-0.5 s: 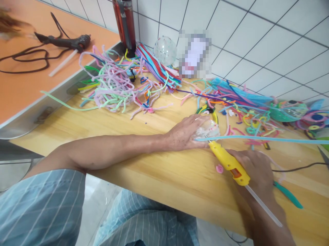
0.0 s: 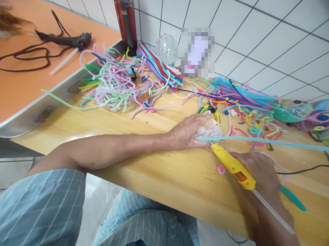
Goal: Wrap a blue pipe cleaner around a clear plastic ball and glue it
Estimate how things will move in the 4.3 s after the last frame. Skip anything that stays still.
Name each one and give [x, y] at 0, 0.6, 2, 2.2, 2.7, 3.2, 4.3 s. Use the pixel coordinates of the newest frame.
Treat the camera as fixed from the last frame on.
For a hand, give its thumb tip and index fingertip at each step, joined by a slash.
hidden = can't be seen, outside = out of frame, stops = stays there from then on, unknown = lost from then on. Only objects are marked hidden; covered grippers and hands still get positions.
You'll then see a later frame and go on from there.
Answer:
long light blue pipe cleaner: [262, 141] [262, 139] [261, 144] [260, 146] [261, 141] [259, 147] [260, 142]

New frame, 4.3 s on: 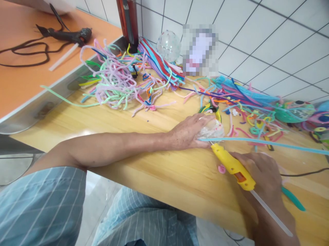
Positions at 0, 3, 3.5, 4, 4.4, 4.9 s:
long light blue pipe cleaner: [263, 142] [285, 151] [291, 160] [275, 127] [273, 134] [269, 131]
yellow hot glue gun: [233, 167] [326, 177] [321, 177] stops
right hand: [237, 163]/[229, 154] [320, 165]/[326, 167] [261, 167]/[265, 164] [214, 139]/[216, 140] [216, 136]/[218, 138] [215, 134]/[218, 138]

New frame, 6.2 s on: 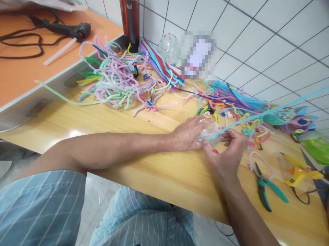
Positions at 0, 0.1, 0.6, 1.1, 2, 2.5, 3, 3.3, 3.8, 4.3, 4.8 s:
long light blue pipe cleaner: [261, 115] [261, 116] [264, 112] [263, 112] [252, 115] [255, 113] [265, 118] [224, 121] [228, 119] [230, 116] [227, 120]
left hand: [206, 144]/[215, 123] [205, 145]/[215, 122] [207, 143]/[215, 123] [210, 145]/[216, 123] [212, 149]/[216, 122] [212, 150]/[216, 122] [212, 149]/[217, 122] [209, 145]/[216, 122] [209, 143]/[217, 122] [203, 154]/[217, 118] [205, 147]/[218, 122]

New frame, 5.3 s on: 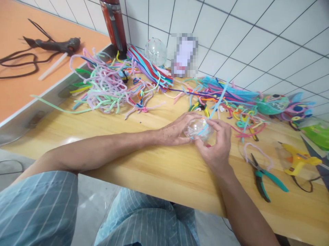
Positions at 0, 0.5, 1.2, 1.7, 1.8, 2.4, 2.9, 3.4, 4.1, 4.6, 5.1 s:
clear plastic ball: [198, 130] [199, 133] [199, 133] [198, 132] [198, 132] [200, 133] [199, 133] [197, 136] [200, 137] stops
long light blue pipe cleaner: [217, 106] [217, 113] [215, 112] [258, 118] [248, 113] [263, 100] [259, 111] [259, 119] [257, 112] [257, 108] [257, 109]
yellow hot glue gun: [300, 159] [300, 159] [300, 159] [300, 159] [300, 159] [300, 159] [300, 159] [300, 159] hidden hidden [245, 149]
left hand: [195, 143]/[205, 119] [197, 146]/[201, 120] [195, 142]/[205, 121] [199, 140]/[202, 123] [199, 140]/[203, 123] [201, 144]/[211, 123] [200, 144]/[210, 124] [199, 148]/[208, 125] [198, 150]/[210, 128] stops
right hand: [196, 135]/[206, 121] [192, 138]/[203, 125] [192, 138]/[203, 127] [208, 134]/[212, 124] [211, 132]/[211, 126] [222, 129]/[217, 136] [210, 133]/[211, 131] [209, 134]/[209, 134] unknown

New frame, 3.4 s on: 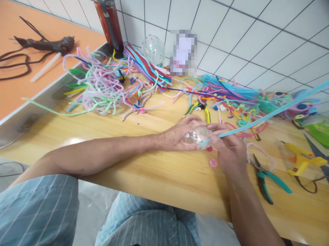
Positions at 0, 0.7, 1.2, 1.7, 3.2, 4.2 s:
long light blue pipe cleaner: [263, 120] [261, 112] [262, 108] [261, 109] [253, 122] [251, 118]
yellow hot glue gun: [303, 158] hidden hidden [246, 151] [241, 149] [240, 148]

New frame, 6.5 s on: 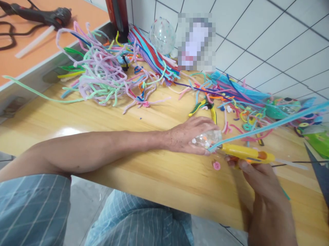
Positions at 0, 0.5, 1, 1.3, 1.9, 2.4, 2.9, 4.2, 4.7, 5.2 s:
long light blue pipe cleaner: [267, 127] [268, 131] [270, 127] [270, 126] [265, 127] [266, 124] [267, 125] [267, 140] [268, 122] [267, 112]

